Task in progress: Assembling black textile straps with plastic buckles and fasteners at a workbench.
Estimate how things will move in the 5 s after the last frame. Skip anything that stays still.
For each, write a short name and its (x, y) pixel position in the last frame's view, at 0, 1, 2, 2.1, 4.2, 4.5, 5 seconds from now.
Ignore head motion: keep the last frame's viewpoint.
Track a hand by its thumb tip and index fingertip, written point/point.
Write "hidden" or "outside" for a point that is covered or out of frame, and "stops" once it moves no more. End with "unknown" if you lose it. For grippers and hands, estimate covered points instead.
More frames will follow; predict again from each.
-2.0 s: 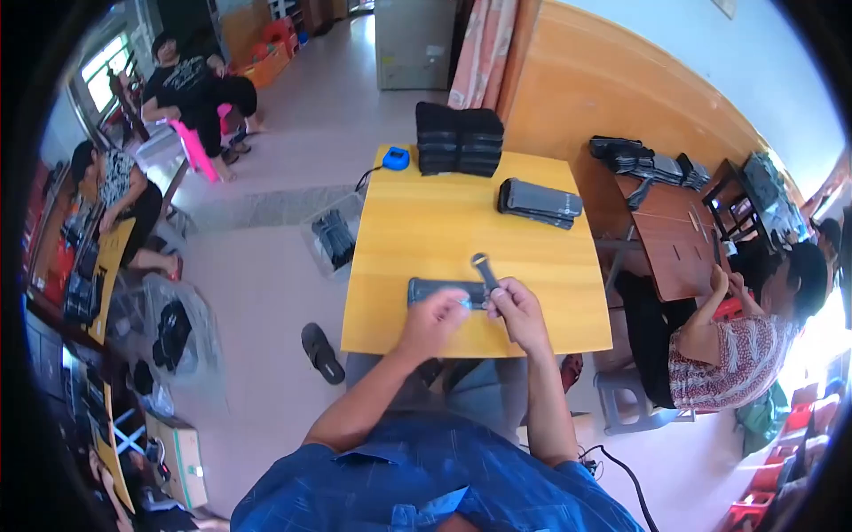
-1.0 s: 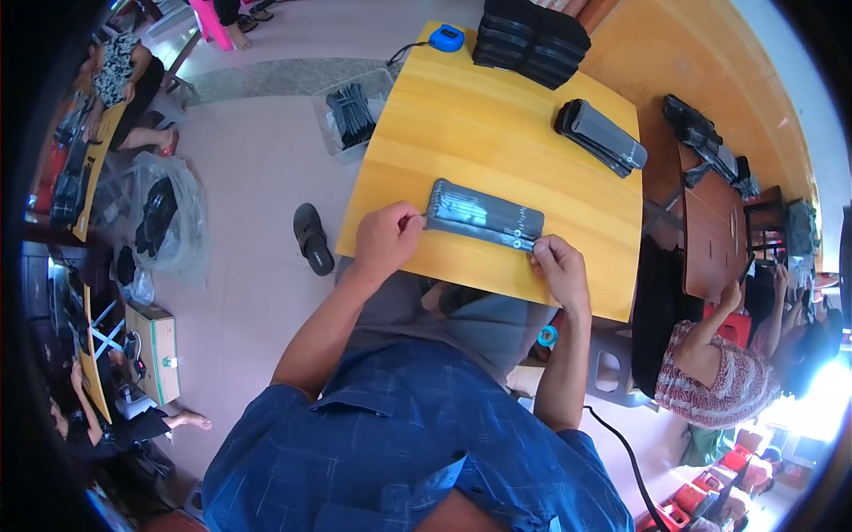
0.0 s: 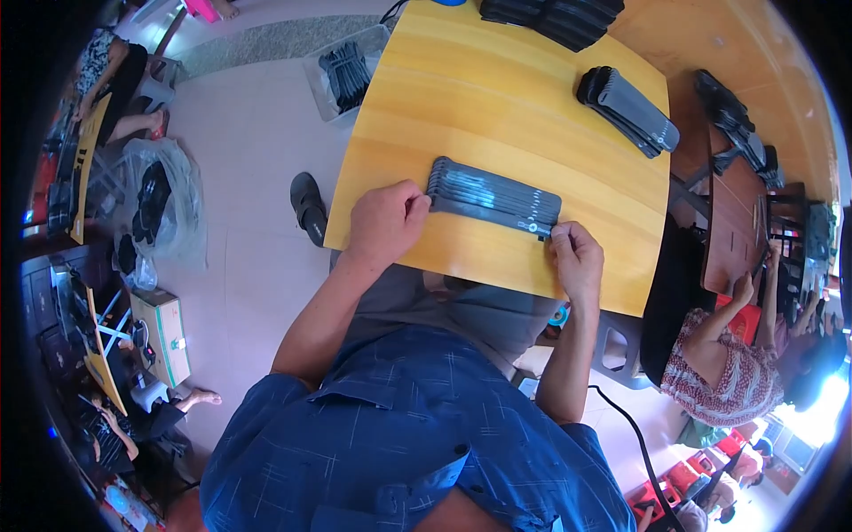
small stack of gray straps: (628, 112) (628, 112) (628, 112) (628, 112) (619, 106) (607, 112) (615, 114)
right hand: (557, 226)/(552, 237) (555, 228)/(554, 238) (523, 178)/(544, 150) (510, 173)/(529, 143) (600, 123)/(613, 82) (583, 132)/(599, 89) (582, 139)/(607, 80)

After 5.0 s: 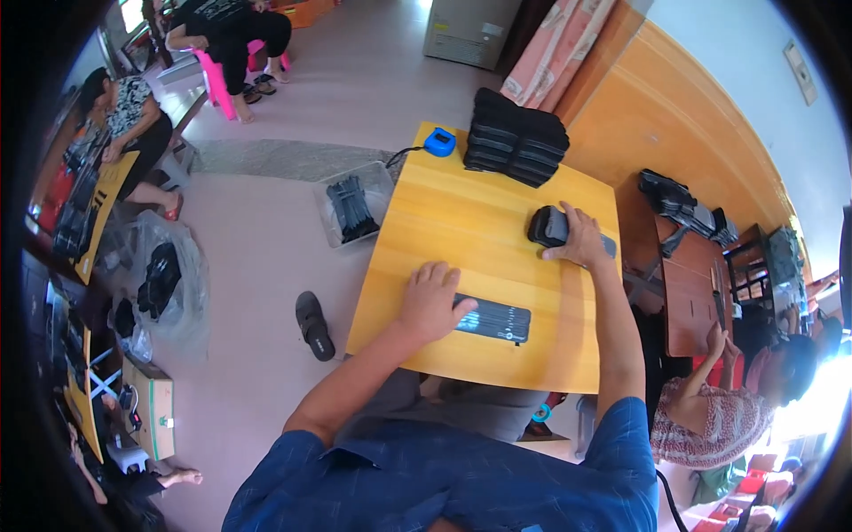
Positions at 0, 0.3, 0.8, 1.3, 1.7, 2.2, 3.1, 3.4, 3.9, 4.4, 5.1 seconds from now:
row of overlapping gray straps: (485, 318) (479, 317) (470, 315) (482, 315) (519, 334) (555, 329) (557, 304) (562, 316) (587, 240) (581, 237) (563, 238)
left hand: (469, 301)/(453, 267) (462, 314)/(441, 287) (447, 304)/(430, 303) (478, 288)/(467, 306) (531, 318)/(511, 333) (529, 326)/(492, 330) (531, 317)/(550, 286) (529, 321)/(528, 310) (560, 217)/(551, 213) (559, 250)/(573, 204) (548, 262)/(563, 215)
right hand: (545, 260)/(562, 205) (550, 244)/(580, 203) (464, 325)/(477, 291) (477, 317)/(483, 284) (504, 321)/(512, 293) (570, 341)/(591, 292) (590, 314)/(596, 300) (583, 318)/(588, 307) (616, 249)/(611, 255) (607, 241)/(608, 245) (564, 231)/(572, 223)

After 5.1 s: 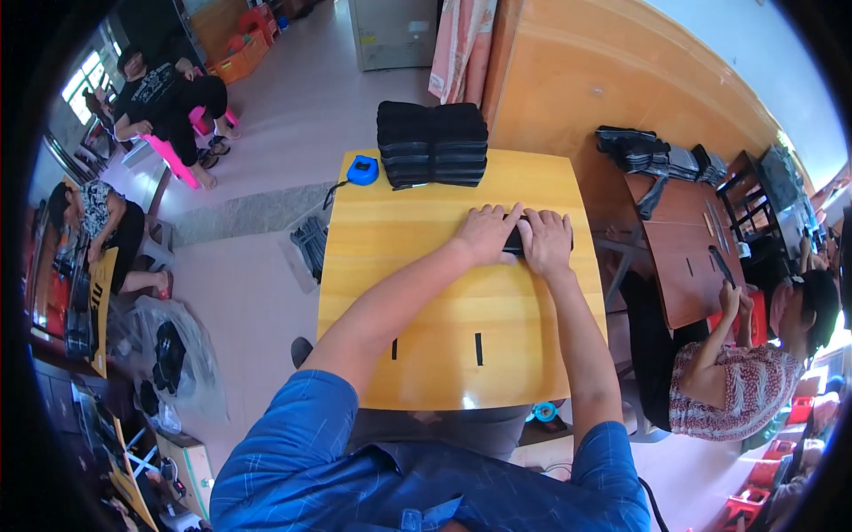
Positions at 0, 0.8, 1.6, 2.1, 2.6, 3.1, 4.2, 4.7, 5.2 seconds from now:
large tied bundle of black straps: (433, 144) (433, 144) (439, 144) (437, 122) (374, 283) (368, 350) (377, 307) (365, 311) (394, 305)
left hand: (509, 261)/(514, 206) (509, 268)/(508, 200) (409, 108)/(407, 123) (415, 139)/(387, 111) (354, 344)/(296, 309) (360, 407)/(308, 395) (419, 393)/(406, 366) (339, 351)/(322, 330) (328, 370)/(331, 338)
right hand: (518, 223)/(527, 211) (523, 219)/(534, 189) (467, 108)/(485, 128) (480, 136)/(508, 105) (449, 328)/(490, 285) (447, 378)/(479, 338) (454, 247)/(436, 221) (394, 270)/(397, 261) (459, 282)/(449, 267)

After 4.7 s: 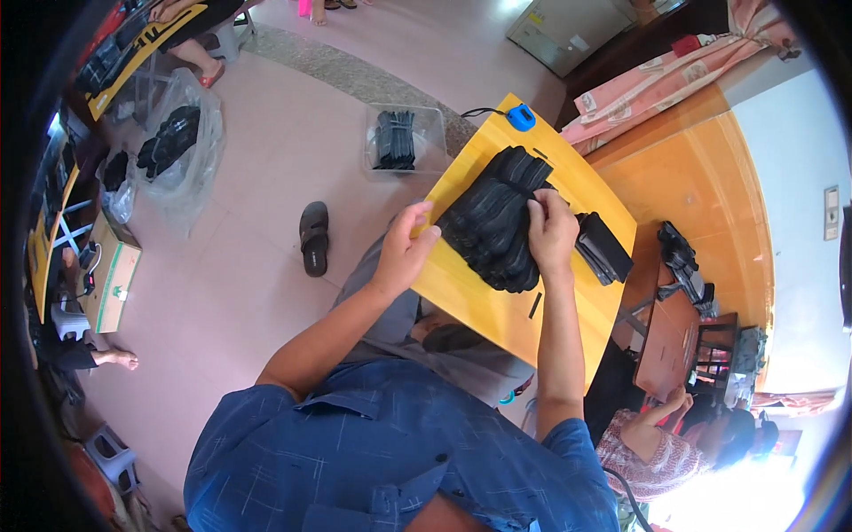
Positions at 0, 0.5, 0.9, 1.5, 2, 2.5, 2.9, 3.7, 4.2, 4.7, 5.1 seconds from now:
large tied bundle of black straps: (498, 218) (554, 229) (547, 237) (557, 247) (540, 252) (512, 241) (506, 240) (510, 247) (510, 266) stops
left hand: (435, 233)/(430, 207) (457, 241)/(467, 218) (477, 260)/(467, 207) (499, 280)/(503, 254) (508, 287)/(521, 265) (501, 281)/(514, 251) (490, 261)/(502, 242) (500, 226)/(515, 202) (519, 253)/(530, 244) (521, 258)/(532, 257) (522, 258)/(525, 256)
right hand: (532, 206)/(539, 202) (593, 247)/(590, 234) (565, 263)/(565, 247) (537, 270)/(542, 254) (536, 260)/(530, 242) (518, 252)/(495, 235) (512, 250)/(486, 236) (527, 275)/(507, 265) (555, 297)/(567, 288) (532, 278)/(538, 275) (528, 280)/(536, 281)

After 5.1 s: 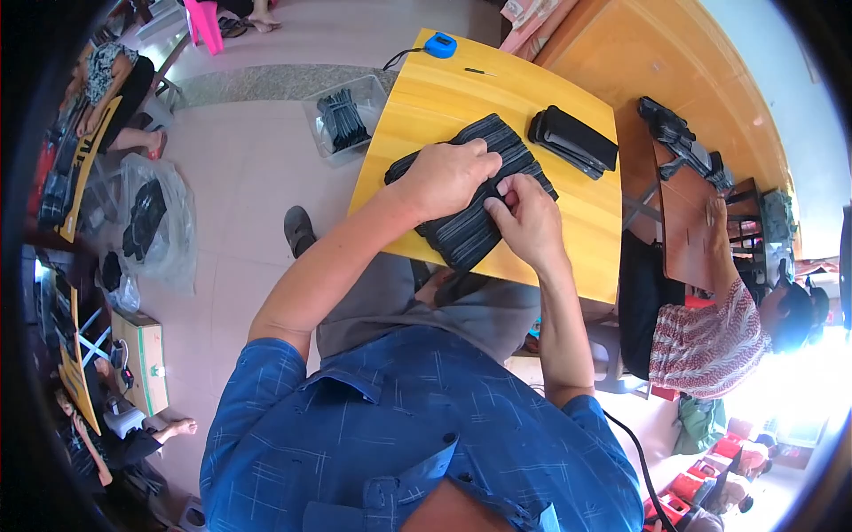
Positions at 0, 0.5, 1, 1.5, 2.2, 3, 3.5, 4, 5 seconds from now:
left hand: (481, 176)/(483, 173) (483, 177)/(483, 175) (480, 181)/(486, 178) (485, 190)/(491, 182) (486, 190)/(487, 183) (491, 186)/(489, 183) (506, 191)/(488, 178) (498, 181)/(489, 174) (495, 188)/(497, 183)

